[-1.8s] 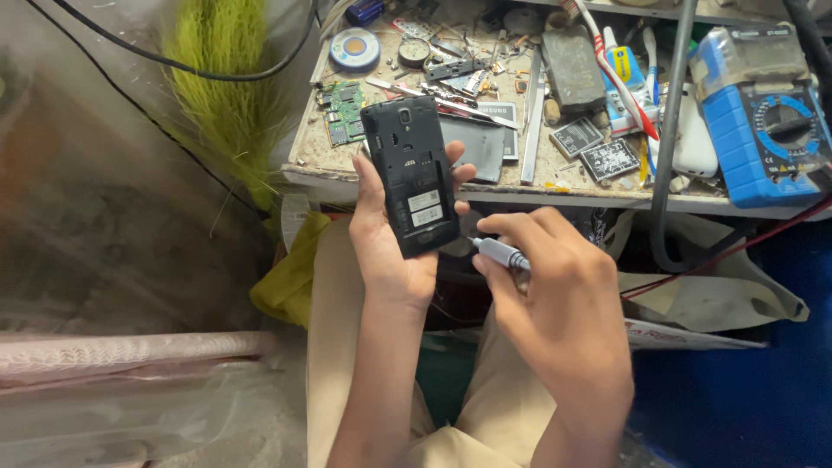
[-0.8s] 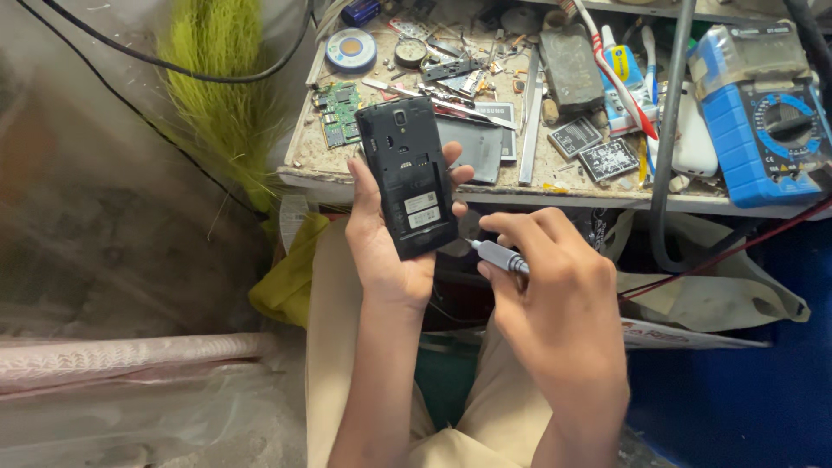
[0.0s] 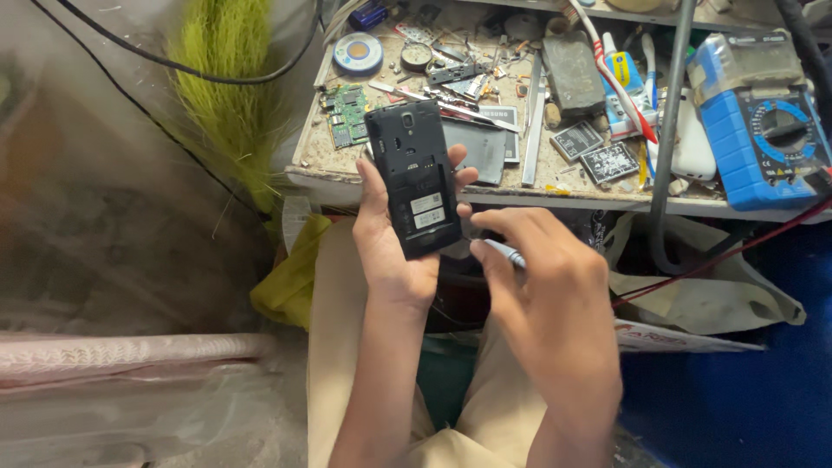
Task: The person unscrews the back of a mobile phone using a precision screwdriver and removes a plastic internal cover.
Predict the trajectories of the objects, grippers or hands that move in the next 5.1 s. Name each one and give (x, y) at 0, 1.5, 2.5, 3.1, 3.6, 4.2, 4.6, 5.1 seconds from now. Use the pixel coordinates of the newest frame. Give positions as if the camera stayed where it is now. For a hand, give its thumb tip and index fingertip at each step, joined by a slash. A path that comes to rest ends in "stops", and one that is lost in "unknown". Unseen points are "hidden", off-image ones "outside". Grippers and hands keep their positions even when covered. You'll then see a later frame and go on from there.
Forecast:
silver precision screwdriver: (506, 252) (498, 257) (500, 258) (489, 263) (485, 266) (489, 264) (492, 262) (496, 260)
right hand: (480, 248)/(479, 217) (478, 266)/(472, 211) (483, 264)/(490, 238) (473, 270)/(473, 238) (469, 270)/(459, 234) (462, 271)/(450, 232) (473, 270)/(450, 230) (477, 255)/(483, 225)

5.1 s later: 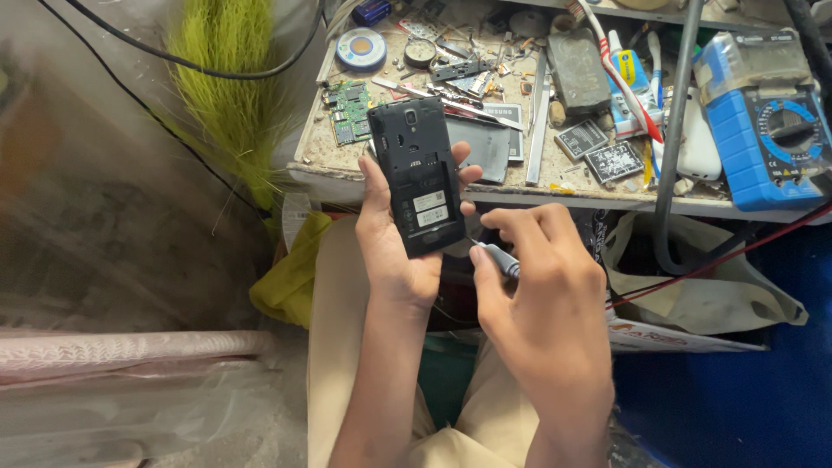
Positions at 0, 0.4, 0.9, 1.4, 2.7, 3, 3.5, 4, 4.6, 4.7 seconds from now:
right hand: (481, 254)/(488, 224) (485, 264)/(497, 238) (474, 252)/(480, 226) (484, 258)/(491, 242) (474, 259)/(492, 235) (479, 262)/(489, 231) (479, 256)/(492, 226) (483, 262)/(481, 221) (483, 270)/(479, 222) (476, 260)/(489, 219)

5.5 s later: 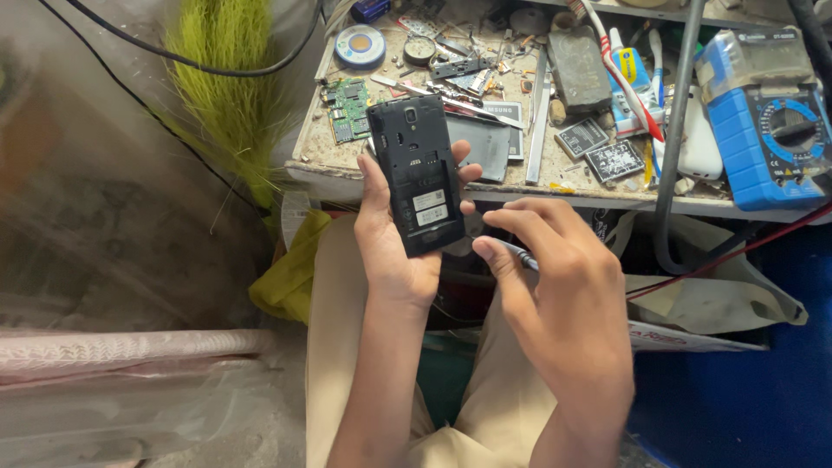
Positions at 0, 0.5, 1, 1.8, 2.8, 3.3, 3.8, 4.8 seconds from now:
silver precision screwdriver: (515, 252) (514, 253) (507, 253) (512, 252) (509, 252) (500, 257) (488, 262) hidden
right hand: (481, 247)/(493, 215) (480, 250)/(491, 215) (479, 257)/(483, 216) (483, 249)/(488, 212) (494, 264)/(496, 213) (486, 269)/(465, 229) (481, 262)/(451, 238) (478, 256)/(454, 234)

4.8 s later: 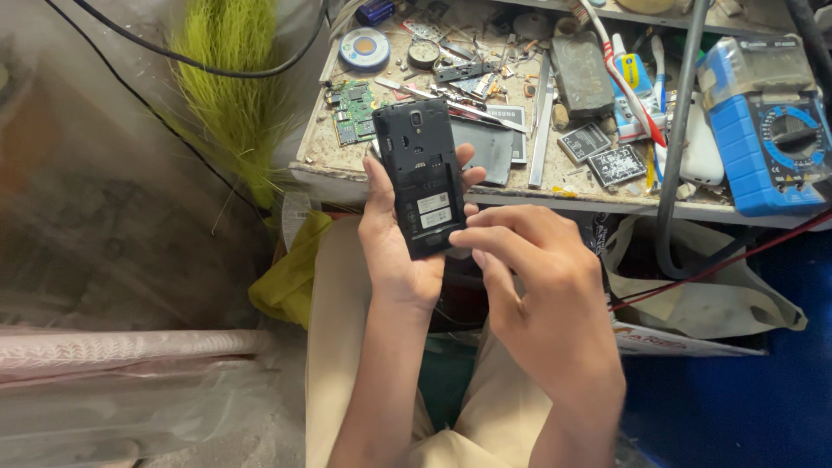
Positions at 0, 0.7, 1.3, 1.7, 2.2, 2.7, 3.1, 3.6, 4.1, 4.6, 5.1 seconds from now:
silver precision screwdriver: hidden hidden hidden (501, 257) (503, 259) (505, 261) (505, 257) (508, 254) (503, 256) (508, 258) (489, 271)
right hand: (484, 257)/(460, 235) (481, 254)/(466, 232) (486, 273)/(456, 248) (478, 259)/(471, 229) (492, 285)/(455, 255) (486, 266)/(470, 241) (484, 261)/(483, 235) (506, 273)/(489, 232) (487, 261)/(472, 225) (476, 250)/(475, 220) (483, 274)/(457, 243)

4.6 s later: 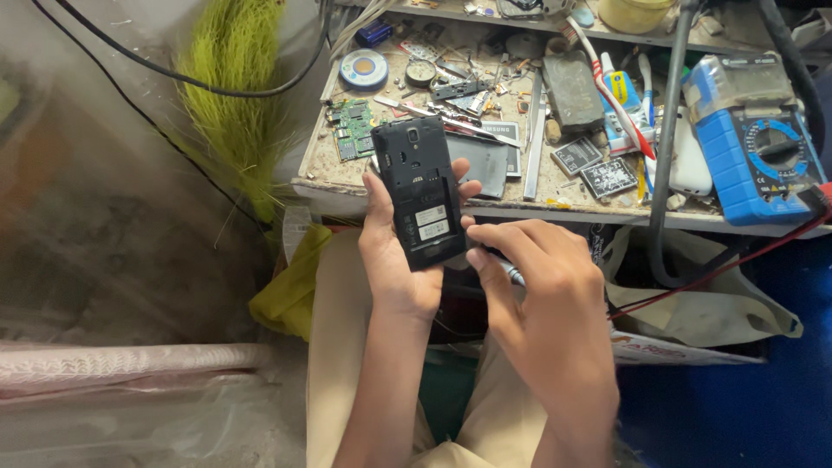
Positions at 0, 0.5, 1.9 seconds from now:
silver precision screwdriver: (507, 268) (489, 281) (493, 282)
right hand: (475, 260)/(474, 232) (483, 284)/(457, 254) (483, 288)/(462, 258)

